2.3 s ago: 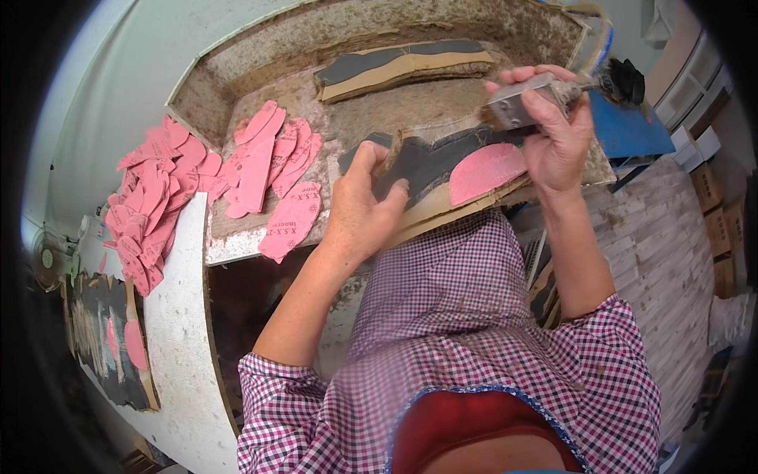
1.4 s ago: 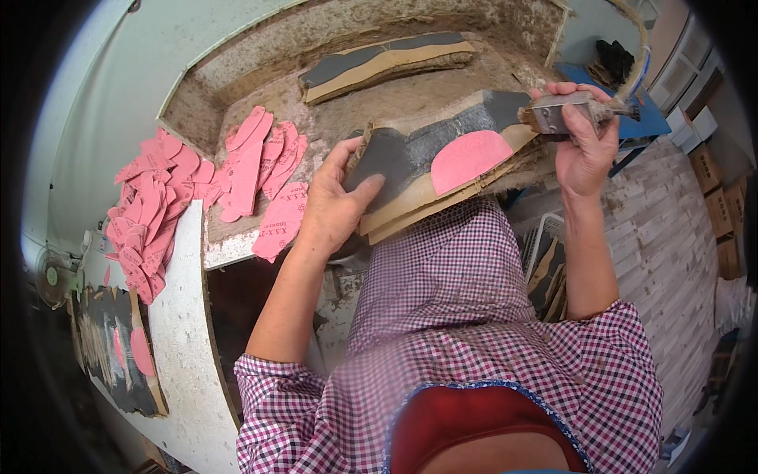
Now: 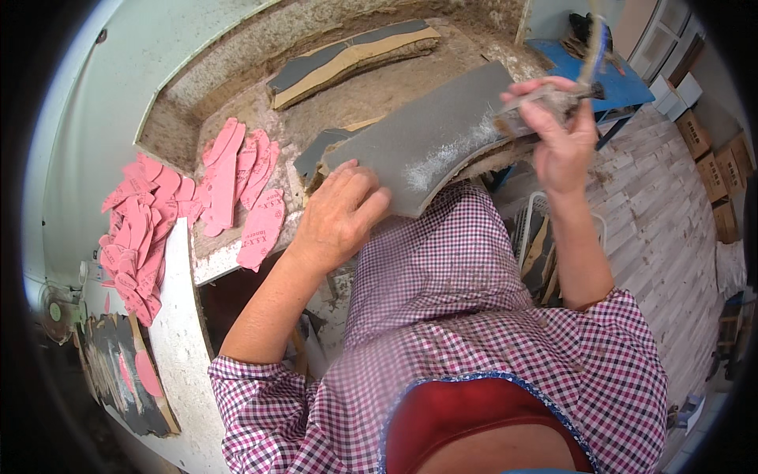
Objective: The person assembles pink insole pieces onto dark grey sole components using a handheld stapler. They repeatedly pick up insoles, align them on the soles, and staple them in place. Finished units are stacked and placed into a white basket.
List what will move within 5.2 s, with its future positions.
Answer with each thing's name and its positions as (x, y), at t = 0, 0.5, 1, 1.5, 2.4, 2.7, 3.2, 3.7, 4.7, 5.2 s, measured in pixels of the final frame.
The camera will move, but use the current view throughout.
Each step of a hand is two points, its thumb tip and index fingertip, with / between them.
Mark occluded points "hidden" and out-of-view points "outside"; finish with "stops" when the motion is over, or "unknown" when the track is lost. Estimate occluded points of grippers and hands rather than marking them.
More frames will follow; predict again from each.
metal glue spray gun with hose: (539, 109) (529, 67) (499, 124) (537, 123) (546, 119) (548, 112) (529, 88) (540, 80) (556, 79) (487, 109)
grey and tan shoe upper with pink insert: (424, 136) (430, 137) (412, 109) (120, 315) (161, 390) stops
pink half-round insert: hidden hidden hidden hidden hidden (152, 301) (260, 162) (433, 119) (470, 118) (445, 137)
left hand: (372, 206)/(381, 194) (379, 214)/(385, 197) (342, 151)/(337, 130) (137, 364)/(130, 358) (157, 300)/(153, 297) (142, 310)/(143, 307) (250, 179)/(244, 171) (423, 115)/(411, 104) (451, 109)/(431, 67) (376, 169)/(351, 157)
right hand: (528, 104)/(544, 83) (519, 58)/(532, 40) (524, 118)/(516, 90) (554, 113)/(537, 99) (566, 109)/(548, 91) (571, 101)/(558, 80) (520, 95)/(529, 63) (555, 70)/(551, 56) (567, 71)/(563, 59) (481, 116)/(483, 81)

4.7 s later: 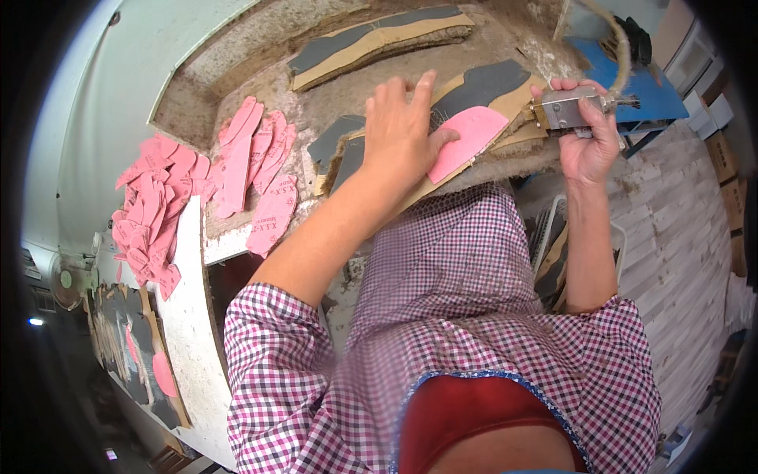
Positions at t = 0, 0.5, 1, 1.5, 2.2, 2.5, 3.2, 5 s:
metal glue spray gun with hose: (571, 108) (472, 143) (552, 82) (487, 37) (467, 64) (506, 76) (600, 112) (572, 77)
grey and tan shoe upper: (444, 118) (414, 146) (429, 143) (422, 147) (419, 152) (423, 149) (415, 88) (441, 136)
pink half-round insert: (467, 140) (440, 154) (470, 140) (473, 144) (474, 143) (475, 143) (477, 90) hidden
left hand: (448, 127)/(430, 79) (360, 183)/(336, 168) (361, 167)/(344, 151) (374, 179)/(366, 160) (376, 181)/(366, 168) (375, 182)/(366, 166) (354, 111)/(345, 78) (374, 199)/(388, 176)
right hand: (584, 101)/(584, 85) (463, 151)/(473, 108) (547, 72)/(557, 53) (465, 40)/(479, 22) (457, 59)/(468, 30) (497, 71)/(513, 43) (619, 107)/(624, 78) (570, 64)/(580, 52)

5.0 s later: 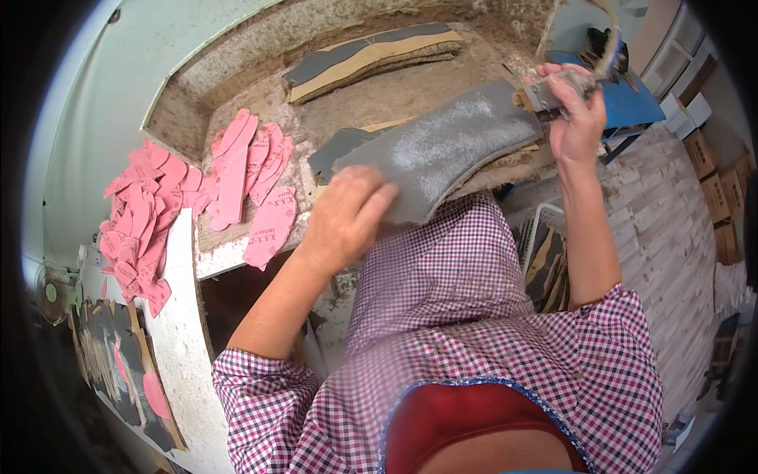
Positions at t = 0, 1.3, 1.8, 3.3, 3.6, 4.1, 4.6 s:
metal glue spray gun with hose: (557, 90) (534, 116) (521, 129) (536, 124) (538, 124) (550, 129) (446, 135)
grey and tan shoe upper: (436, 148) (147, 383) stops
grey and tan shoe upper: (343, 146) (343, 146) (343, 146) (343, 146) (343, 146) (343, 146) (400, 150)
pink half-round insert: hidden hidden (238, 185) (448, 154) (458, 154) (446, 154) (428, 171)
left hand: (373, 209)/(389, 185) (149, 378)/(140, 377) (256, 179)/(230, 194) (437, 148)/(431, 144) (435, 152)/(423, 130) (389, 141)/(357, 106) (350, 153)/(335, 144)
right hand: (555, 78)/(563, 67) (551, 98)/(536, 89) (538, 118)/(535, 99) (558, 108)/(546, 103) (558, 110)/(547, 104) (547, 120)/(558, 102) (436, 138)/(452, 103)

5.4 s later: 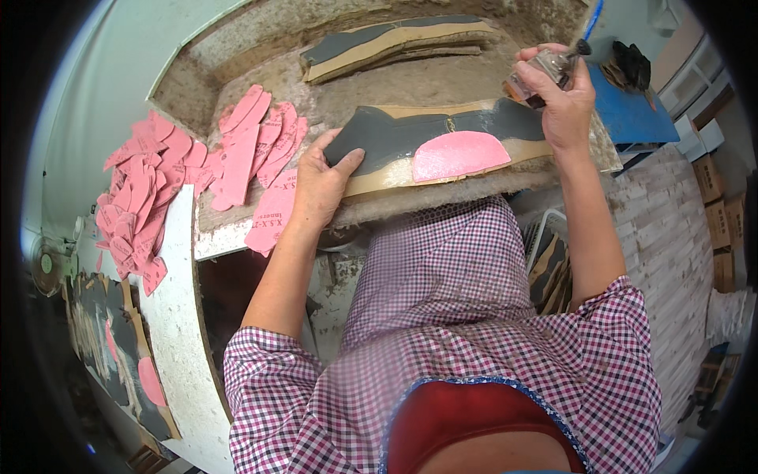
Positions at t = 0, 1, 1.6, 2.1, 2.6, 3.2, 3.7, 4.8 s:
metal glue spray gun with hose: (540, 73) (547, 99) (559, 122) (613, 149) (562, 131) (505, 110) (575, 106) (603, 138)
grey and tan shoe upper: (441, 142) (444, 143) (439, 140) (477, 116) (453, 143) (445, 153) (460, 147) (111, 365)
pink half-round insert: (459, 156) (460, 157) (460, 157) hidden hidden hidden hidden (132, 386)
left hand: (363, 151)/(360, 132) (368, 153)/(363, 133) (360, 148)/(357, 129) (405, 142)/(439, 132) (388, 184)/(410, 174) (399, 191)/(415, 182) (390, 186)/(410, 168) (190, 202)/(172, 178)
right hand: (526, 67)/(539, 54) (530, 93)/(548, 73) (562, 115)/(578, 91) (632, 150)/(640, 118) (554, 123)/(573, 104) (500, 104)/(514, 79) (593, 98)/(590, 82) (622, 130)/(614, 120)

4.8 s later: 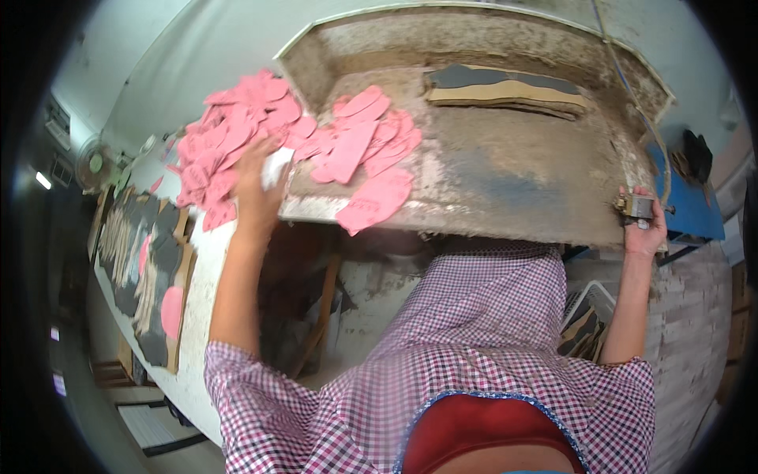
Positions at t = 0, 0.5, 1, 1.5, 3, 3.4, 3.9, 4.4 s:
metal glue spray gun with hose: (636, 207) (628, 202) (632, 200) (654, 216) (624, 186) (616, 190) (616, 192) (628, 163)
stack of grey and tan shoe uppers: (507, 91) (484, 74) (575, 21) (506, 168) (522, 197) stops
pink half-round insert: hidden hidden hidden hidden (532, 156) (543, 179) (557, 176) (547, 176)
pink insert with printed lettering: (375, 200) (375, 200) (375, 200) (375, 200) hidden hidden hidden (506, 105)
left hand: (281, 171)/(273, 143) (455, 85)/(472, 61) (531, 19)/outside (498, 194)/(519, 153) (516, 154)/(508, 142) (531, 174)/(524, 162) (535, 188)/(539, 172) (483, 112)/(484, 120)
right hand: (653, 202)/(648, 192) (649, 196)/(641, 183) (653, 204)/(646, 185) (676, 224)/(676, 195) (645, 180)/(638, 172) (637, 184)/(630, 176) (637, 187)/(630, 177) (622, 153)/(636, 142)

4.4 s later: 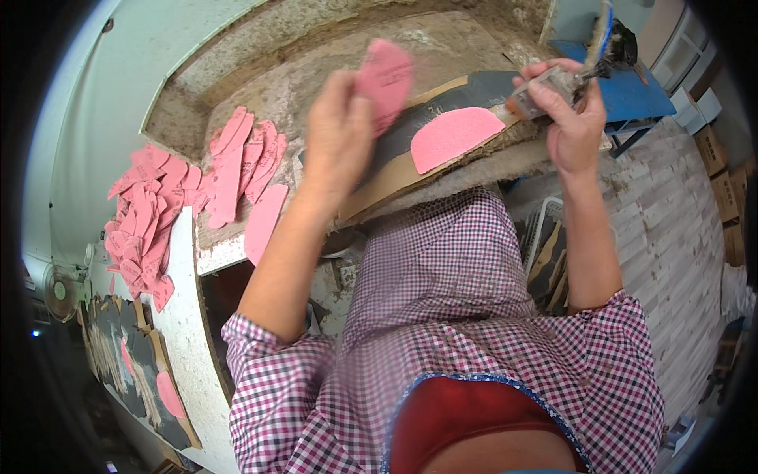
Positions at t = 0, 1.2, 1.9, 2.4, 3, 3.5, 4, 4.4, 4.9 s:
metal glue spray gun with hose: (547, 92) (501, 33) (410, 73) (492, 82) (561, 95) (581, 130) (558, 117) (515, 109) (543, 67)
grey and tan shoe upper: (436, 128) (409, 137) (399, 147) (405, 144) (406, 126) (419, 138) (424, 138) (418, 138) (427, 134)
pink half-round insert: (456, 137) (457, 140) (440, 151) (459, 141) (458, 131) hidden hidden hidden hidden
pink insert with printed lettering: (383, 83) (343, 210) (343, 213) (334, 229) (337, 204) (349, 245) (358, 243) stops
left hand: (362, 100)/(369, 105) (346, 167)/(320, 161) (349, 172)/(335, 166) (358, 181)/(348, 148) (352, 145)/(349, 121) (351, 189)/(376, 172) (356, 194)/(368, 177) (357, 198)/(368, 179) (354, 201)/(368, 178)
right hand: (536, 85)/(551, 67) (481, 32)/(495, 21) (397, 68)/(418, 39) (476, 76)/(496, 53) (577, 85)/(582, 64) (603, 130)/(607, 91) (552, 111)/(571, 88) (505, 105)/(526, 78) (534, 54)/(550, 41)

